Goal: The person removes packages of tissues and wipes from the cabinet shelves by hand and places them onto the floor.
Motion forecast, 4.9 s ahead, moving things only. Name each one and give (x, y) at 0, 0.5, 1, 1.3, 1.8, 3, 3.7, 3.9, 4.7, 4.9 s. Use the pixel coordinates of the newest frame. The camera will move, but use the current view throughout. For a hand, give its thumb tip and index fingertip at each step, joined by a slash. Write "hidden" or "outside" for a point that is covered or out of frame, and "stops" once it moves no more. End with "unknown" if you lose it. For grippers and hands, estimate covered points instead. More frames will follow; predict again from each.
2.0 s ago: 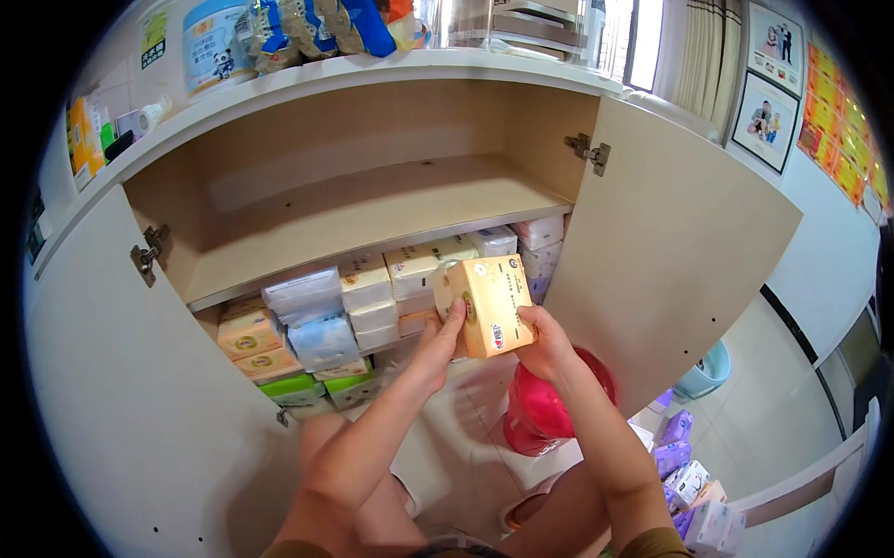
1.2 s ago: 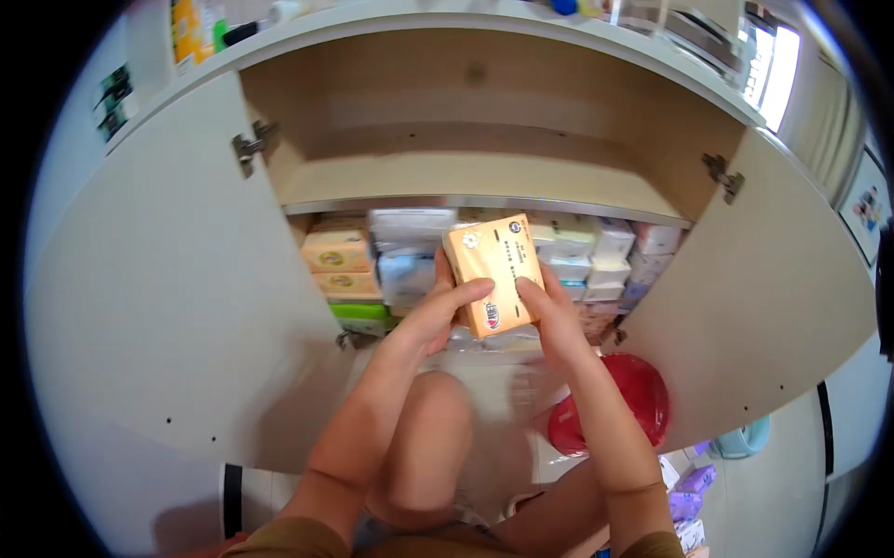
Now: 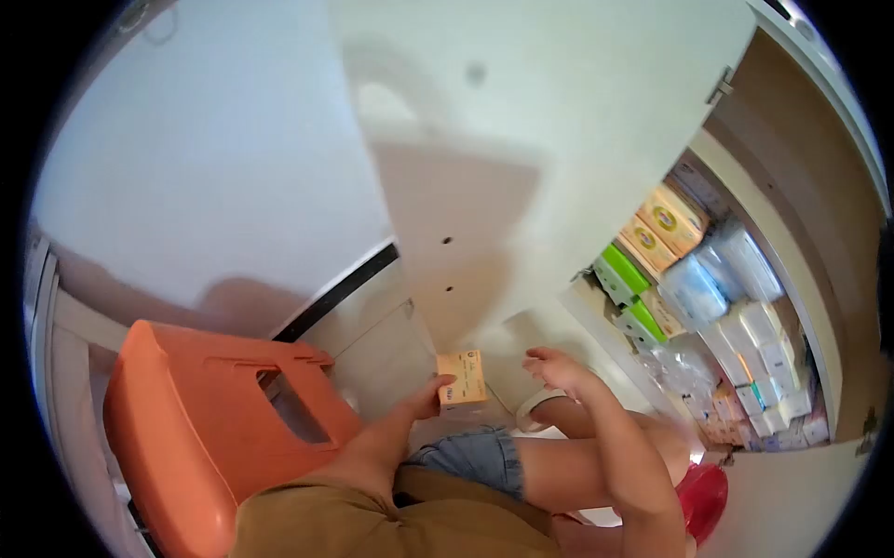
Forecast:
stacked orange tissue packs: (461, 381) (380, 335) (371, 329) (352, 294) (358, 301) stops
cream tissue pack: (767, 317) (767, 317) (767, 317) (767, 317) (767, 317) (767, 317) (769, 320) (767, 323) (740, 356) (728, 371)
cream tissue pack: (790, 353) (790, 353) (790, 353) (790, 353) (790, 353) (790, 353) (782, 350) (783, 356) (789, 392) (780, 397)
left hand: (452, 375)/(458, 377) (373, 334)/(380, 332) (367, 328)/(379, 337) (355, 293)/(364, 295) (386, 326)/(388, 327) (732, 304)/(726, 289) (773, 305)/(749, 294) (766, 313)/(746, 302) (725, 344)/(713, 320) (722, 344)/(709, 322)
right hand: (522, 361)/(526, 351) (432, 381)/(432, 373) (451, 367)/(450, 364) (455, 365)/(453, 361) (463, 357)/(459, 352) (761, 359)/(772, 350) (783, 365)/(782, 362) (787, 371)/(780, 373) (795, 425)/(798, 414) (796, 425)/(802, 403)

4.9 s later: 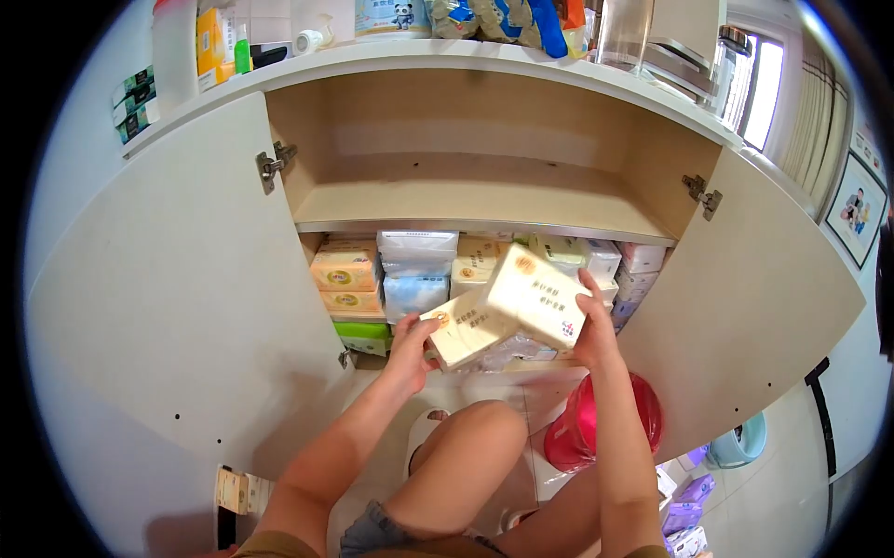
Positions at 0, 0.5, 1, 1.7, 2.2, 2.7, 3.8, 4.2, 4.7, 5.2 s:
stacked orange tissue packs: (242, 492) (242, 492) (242, 492) (242, 492) (242, 492) (242, 492) (242, 492) (242, 492) (230, 510) (207, 514)
cream tissue pack: (467, 329) (429, 374) (431, 375) (309, 396) (332, 470) (253, 538) (189, 502) (183, 507) stops
cream tissue pack: (538, 296) (470, 345) (447, 343) (349, 398) (299, 482) (242, 523) (163, 481) (153, 484) stops
left hand: (435, 320)/(425, 312) (414, 342)/(417, 339) (386, 337)/(409, 340) (333, 388)/(356, 366) (303, 457)/(320, 439) (255, 514)/(269, 514) (221, 489)/(221, 489) (248, 467)/(245, 463) (249, 474)/(242, 482) (251, 508)/(245, 508)
right hand: (577, 295)/(579, 271) (506, 309)/(503, 294) (486, 315)/(461, 321) (396, 364)/(393, 347) (357, 429)/(353, 409) (317, 466)/(314, 455) (289, 502)/(289, 499) (294, 505)/(293, 503) stops

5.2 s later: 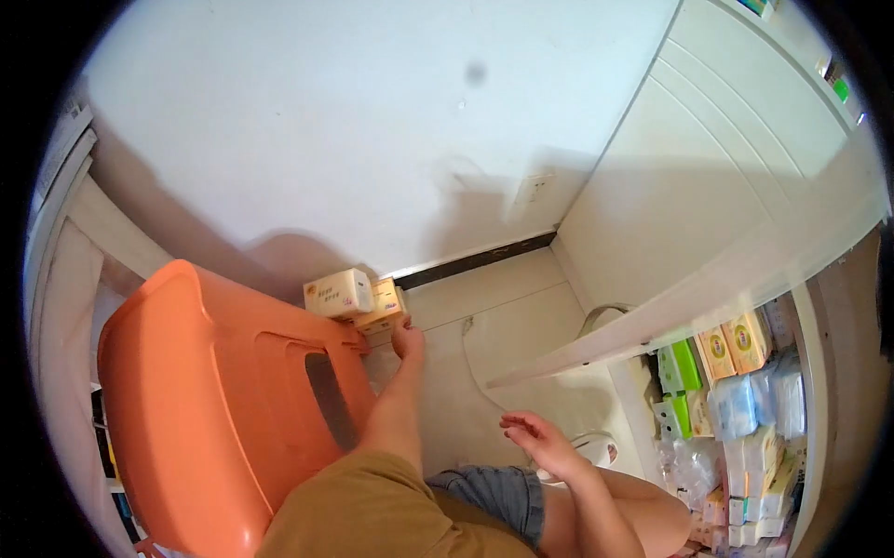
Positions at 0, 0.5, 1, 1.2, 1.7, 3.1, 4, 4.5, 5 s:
stacked orange tissue packs: (383, 306) (386, 341) (386, 341) (386, 341) (386, 341) (386, 341) (386, 341) (377, 331) (380, 312)
cream tissue pack: (346, 314) hidden hidden hidden (358, 307) (375, 304) stops
cream tissue pack: (338, 293) (334, 294) (331, 288) (332, 289) (351, 283) (367, 289) stops
left hand: (410, 322)/(403, 314) (334, 302)/(342, 304) (345, 276)/(355, 283) (349, 276)/(359, 276) (375, 271)/(378, 273) (486, 382)/(488, 385) (448, 284)/(428, 270) (398, 309)/(395, 299) (395, 349)/(396, 340)
right hand: (512, 427)/(506, 417) (511, 443)/(507, 427) (510, 443)/(507, 426) (513, 444)/(510, 427) (515, 444)/(513, 428) (536, 438)/(537, 424) (535, 440)/(535, 425) (530, 435)/(530, 420) (534, 442)/(524, 413)

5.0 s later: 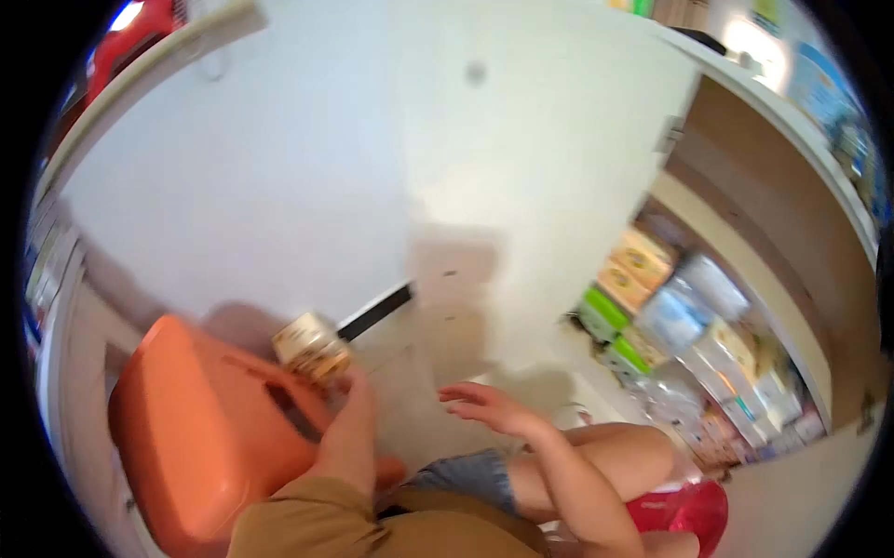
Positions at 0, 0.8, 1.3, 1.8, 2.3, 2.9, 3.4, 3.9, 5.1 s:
orange tissue pack: (643, 257) (643, 257) (643, 251) (649, 260) (652, 262) (645, 284) (636, 329) (631, 342) (627, 332)
cream tissue pack: hidden (725, 338) (725, 338) (725, 338) (726, 337) (728, 335) (730, 350) (703, 349) (618, 331)
left hand: (350, 387)/(350, 380) (649, 300)/(648, 293) (653, 240)/(653, 260) (657, 252)/(651, 263) (658, 256)/(654, 269) (631, 285)/(632, 286) (622, 343)/(626, 334) (612, 353)/(607, 332) (575, 337)/(577, 325)
right hand: (457, 405)/(445, 387) (705, 340)/(704, 329) (683, 313)/(680, 305) (697, 349)/(702, 346) (718, 355)/(723, 361) (726, 335)/(728, 351) (715, 370)/(721, 371) (683, 387)/(684, 366) (609, 359)/(625, 321)

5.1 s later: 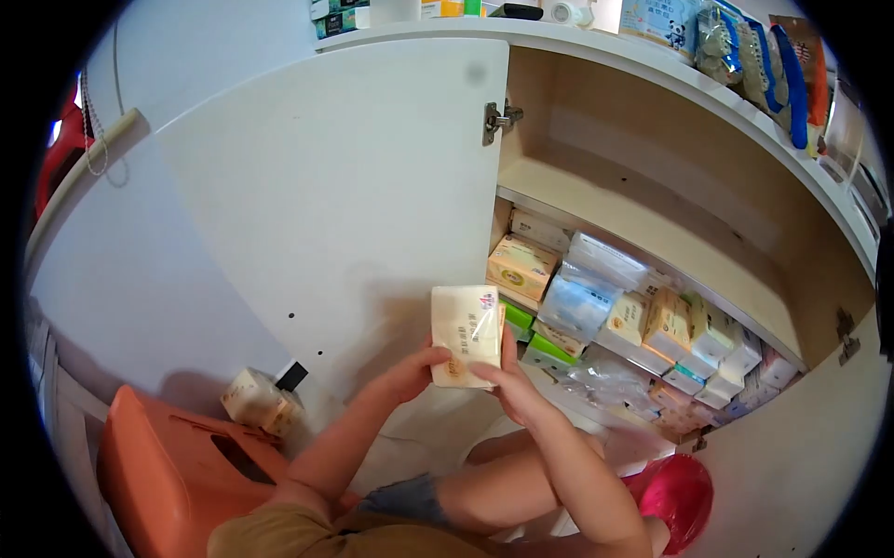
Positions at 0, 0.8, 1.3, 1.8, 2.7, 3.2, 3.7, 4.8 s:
orange tissue pack: (500, 332) (370, 428) (355, 467) (373, 468) (368, 463) (312, 443) stops
cream tissue pack: (465, 335) (343, 442) (328, 444) (359, 455) (350, 450) (294, 432) stops
left hand: (446, 347)/(459, 335) (337, 444)/(357, 441) (326, 450)/(340, 445) (349, 454)/(352, 450) (386, 458)/(385, 460) (330, 444)/(318, 443) (360, 433)/(357, 434) (611, 329)/(614, 322)
right hand: (478, 363)/(503, 320) (338, 447)/(361, 430) (323, 442)/(333, 430) (355, 478)/(365, 474) (383, 445)/(384, 440) (370, 447)/(371, 442) (360, 429)/(360, 421) (659, 349)/(658, 338)

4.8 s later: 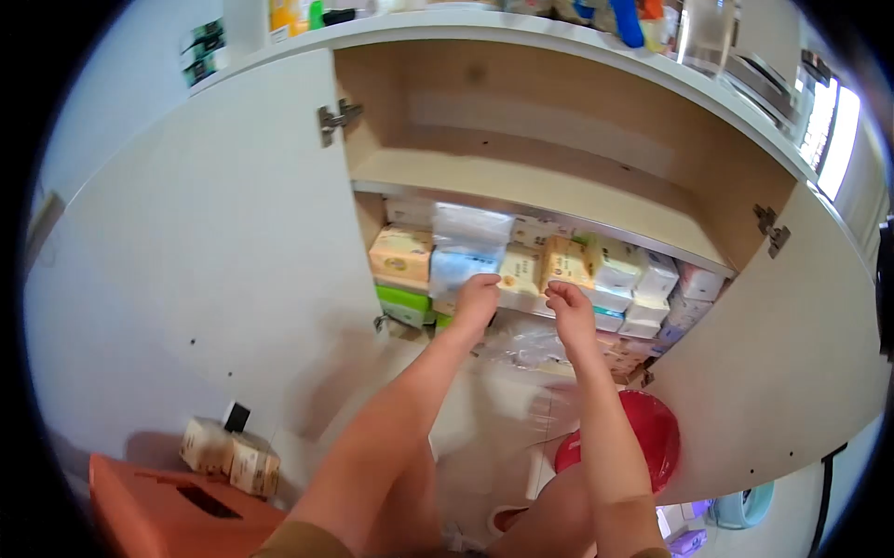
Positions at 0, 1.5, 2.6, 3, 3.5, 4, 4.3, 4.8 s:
orange tissue pack: (567, 264) (552, 285) (529, 290) (519, 292) (416, 324) (303, 466) (286, 482) (252, 461)
pale green tissue pack: (615, 262) (618, 266) (577, 270) (568, 281) (447, 291) (267, 440) (256, 464) (228, 450)
left hand: (497, 287)/(500, 280) (551, 284)/(549, 281) (541, 271)/(525, 275) (547, 283)/(494, 285) (393, 300)/(417, 285) (283, 462)/(285, 440) (274, 483)/(270, 469) (246, 462)/(244, 455)
right hand: (553, 293)/(550, 283) (631, 270)/(612, 284) (600, 301)/(601, 306) (588, 320)/(587, 316) (497, 321)/(496, 323) (299, 417)/(303, 424) (274, 442)/(286, 445) (288, 449)/(295, 442)

